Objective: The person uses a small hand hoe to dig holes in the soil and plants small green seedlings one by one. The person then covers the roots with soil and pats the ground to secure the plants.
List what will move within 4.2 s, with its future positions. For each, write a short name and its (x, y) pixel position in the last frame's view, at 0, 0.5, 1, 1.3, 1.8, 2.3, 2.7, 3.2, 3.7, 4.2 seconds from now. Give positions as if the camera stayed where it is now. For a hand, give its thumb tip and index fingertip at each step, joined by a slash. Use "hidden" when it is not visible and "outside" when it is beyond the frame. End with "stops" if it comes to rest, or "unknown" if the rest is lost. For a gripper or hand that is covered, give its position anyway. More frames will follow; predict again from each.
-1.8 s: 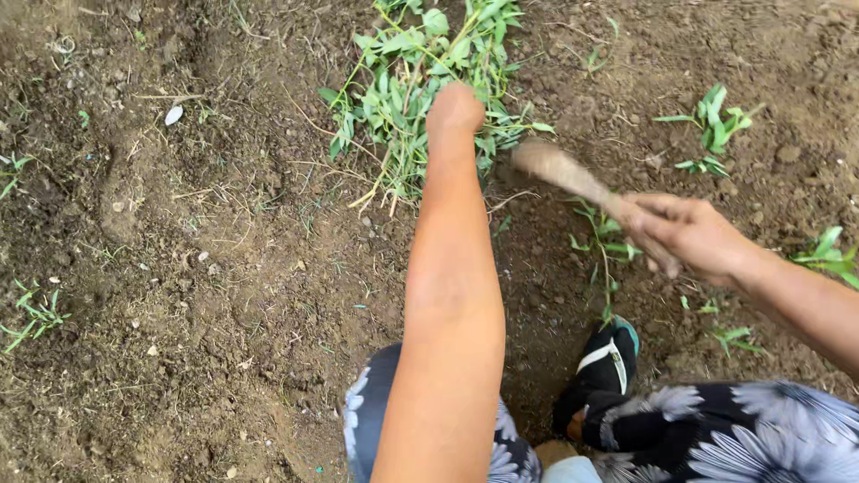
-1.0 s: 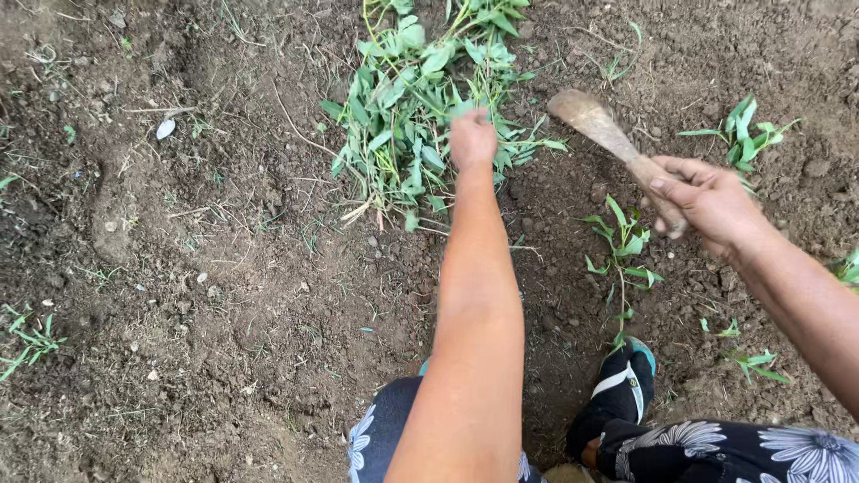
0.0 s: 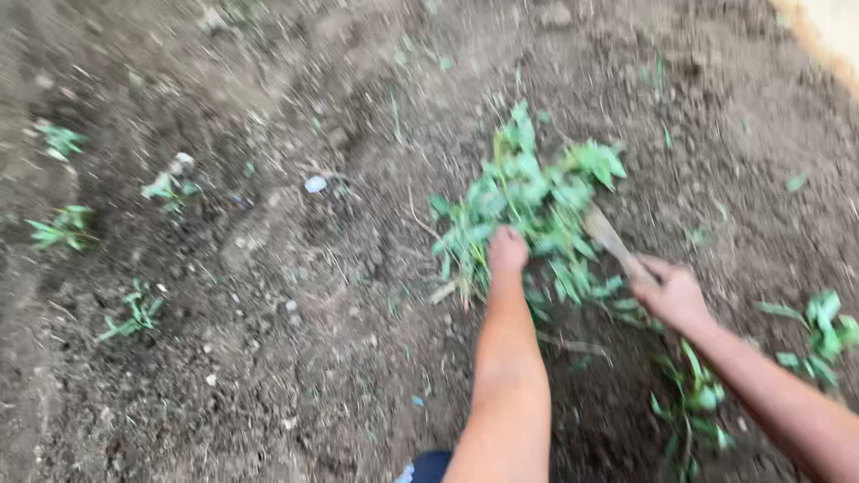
small hand hoe with wooden handle: (619, 250) (626, 292) (594, 375) (594, 375) (594, 375) (594, 375) (594, 375) (617, 406) (818, 466) (620, 326)
small bunch of green seedlings: hidden (527, 244) (583, 247) (632, 229) (704, 246) (649, 250) (650, 231) (637, 240) (629, 273) (588, 254)
pile of green seedlings: (517, 208) (500, 214) stops
left hand: (514, 227)/(509, 229) (528, 252)/(523, 254) (580, 247)/(582, 238) (628, 231)/(635, 223) (594, 293)/(594, 290) (657, 290)/(659, 286) (647, 261)/(638, 251) (614, 270)/(612, 261) (600, 287)/(601, 290) (580, 254)/(575, 253)
right hand: (631, 286)/(633, 258) (651, 346)/(639, 328) (623, 335)/(611, 335) (626, 284)/(620, 284) (678, 297)/(660, 307) (665, 302)/(672, 311) (651, 343)/(661, 342) (610, 449)/(631, 434) outside (615, 358)/(610, 345)

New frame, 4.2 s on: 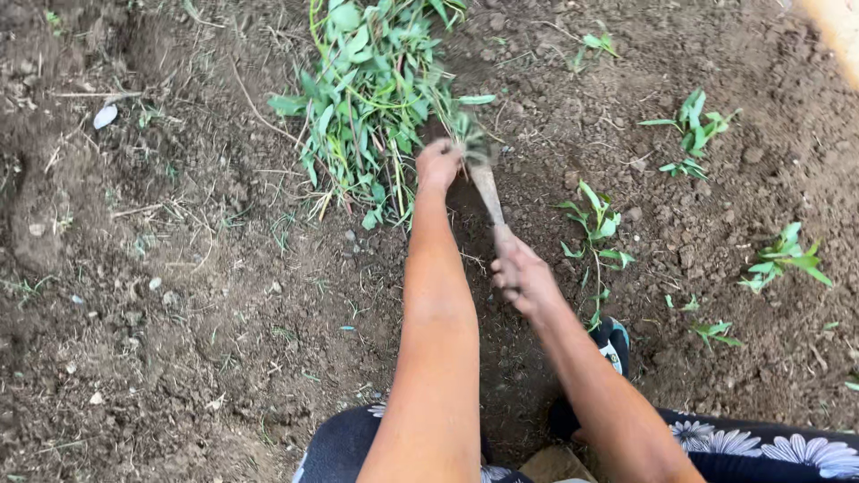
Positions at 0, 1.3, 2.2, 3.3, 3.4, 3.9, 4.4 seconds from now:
small hand hoe with wooden handle: (497, 221) (487, 235) (502, 252) (472, 208) (493, 218) (469, 231) (450, 230)
small bunch of green seedlings: (463, 137) (438, 124) (438, 106) (437, 91) (438, 98) (443, 97) (440, 108)
left hand: (455, 139)/(451, 139) (447, 139)/(440, 134) (449, 128)/(442, 125) (459, 117)/(450, 115) (460, 117)/(450, 116) (457, 117)/(446, 115) (457, 132)/(452, 132)
right hand: (508, 239)/(501, 227) (564, 259)/(541, 250) (581, 288)/(575, 266) (572, 255)/(569, 222) (611, 270)/(596, 227) (527, 257)/(534, 233) (525, 258)/(513, 237)

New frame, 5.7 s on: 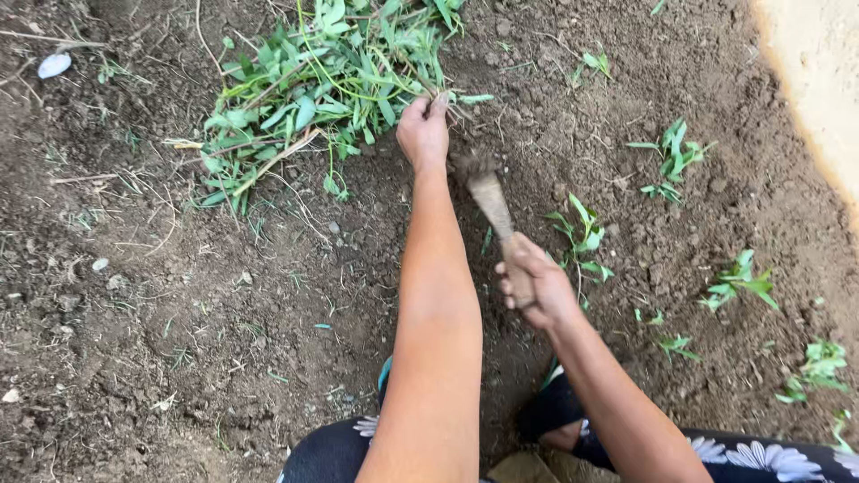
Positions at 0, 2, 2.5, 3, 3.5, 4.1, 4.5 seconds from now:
small hand hoe with wooden handle: (503, 231) (480, 79) (480, 65) (493, 133) (506, 200) (506, 262) (519, 247)
small bunch of green seedlings: (427, 75) (403, 97) (398, 84) (402, 81) (469, 110) (464, 107) (464, 104)
left hand: (445, 90)/(432, 89) (418, 109)/(408, 107) (416, 106)/(408, 109) (419, 100)/(408, 98) (467, 138)/(462, 133) (465, 138)/(460, 132) (463, 133)/(458, 125)
right hand: (521, 252)/(514, 231) outside outside/(494, 8) unknown

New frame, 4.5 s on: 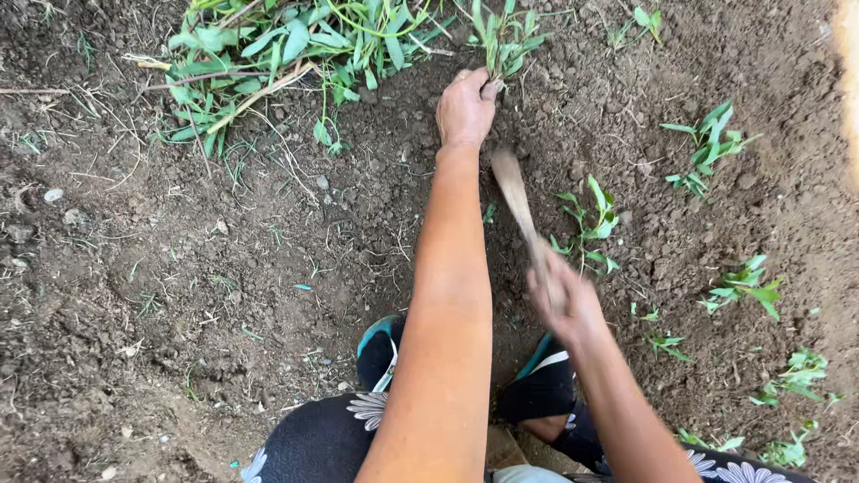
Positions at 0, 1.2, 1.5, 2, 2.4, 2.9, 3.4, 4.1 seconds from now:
small hand hoe with wooden handle: (529, 231) (600, 226) (550, 203) (543, 159) (582, 257) (544, 207) (595, 135) (582, 177)
small bunch of green seedlings: (502, 47) (528, 127) (517, 114) (523, 107) (520, 112) (519, 124) stops
left hand: (493, 84)/(489, 73) (499, 139)/(503, 131) (488, 131)/(485, 106) (493, 141)/(494, 129) (494, 143)/(495, 133) (485, 146)/(494, 134) (483, 143)/(494, 133) (480, 150)/(492, 141)
right hand: (554, 269)/(539, 251) (613, 247)/(606, 224) (564, 233)/(573, 203) (546, 198)/(557, 172) (610, 288)/(594, 266) (534, 241)/(547, 218) (593, 196)/(607, 160) (583, 215)/(590, 189)

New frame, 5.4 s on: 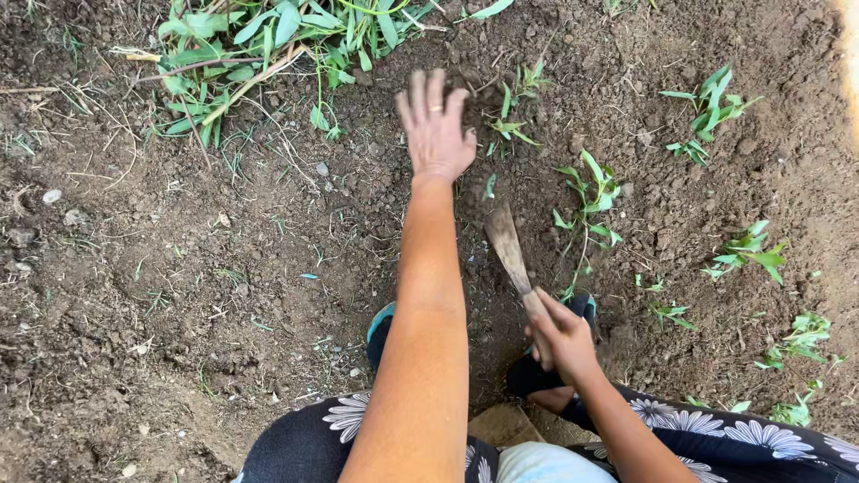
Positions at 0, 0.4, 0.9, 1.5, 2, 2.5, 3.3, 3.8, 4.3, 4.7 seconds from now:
small hand hoe with wooden handle: (521, 282) (510, 234) (557, 241) (550, 207) (529, 253) (556, 340) (724, 318) (661, 272) (649, 142) (714, 92)
left hand: (466, 135)/(461, 102) (470, 144)/(445, 131) (486, 102)/(484, 84) (457, 104)/(464, 80) (494, 159)/(470, 148) (483, 194)/(471, 186) (555, 203)/(569, 176) (553, 210)/(565, 181) outside outside
right hand: (542, 321)/(542, 298) (522, 270)/(519, 256) (563, 295)/(568, 256) (552, 257)/(562, 229) (550, 291)/(539, 275) (581, 375)/(557, 357) (721, 355)/(726, 327) (674, 292)/(670, 281) (653, 180)/(667, 158) (725, 129)/(720, 118)

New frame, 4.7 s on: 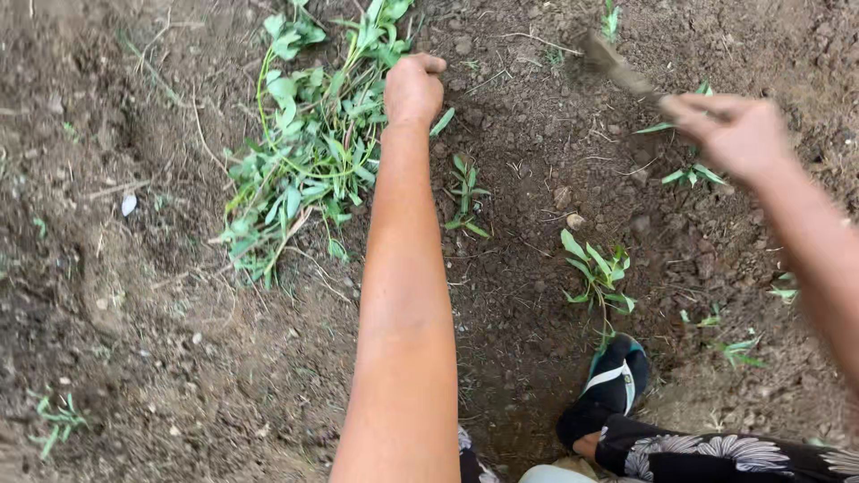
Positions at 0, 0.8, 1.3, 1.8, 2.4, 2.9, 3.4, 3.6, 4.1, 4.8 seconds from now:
small hand hoe with wooden handle: (651, 91) (692, 102) (639, 126) (652, 124) (664, 152) (650, 130) (644, 115) (644, 112) (661, 117) (544, 167)
small leafy sprig: (609, 20) (609, 20) (609, 20) (609, 20) (609, 20) (628, 42) hidden hidden hidden hidden
leafy bunch of long green stems: hidden hidden hidden hidden hidden hidden hidden (401, 60) (367, 36) (397, 25)
left hand: (431, 73)/(442, 58) (507, 15)/(518, 4) (539, 63)/(541, 24) outside outside (601, 41)/(601, 34) unknown
right hand: (677, 120)/(680, 106) (719, 150)/(709, 142) (657, 176)/(662, 142) (648, 174)/(678, 145) (664, 198)/(687, 170) (650, 176)/(662, 150) (649, 157)/(669, 145) (641, 154)/(668, 137) (667, 170)/(682, 126) (555, 215)/(560, 181)

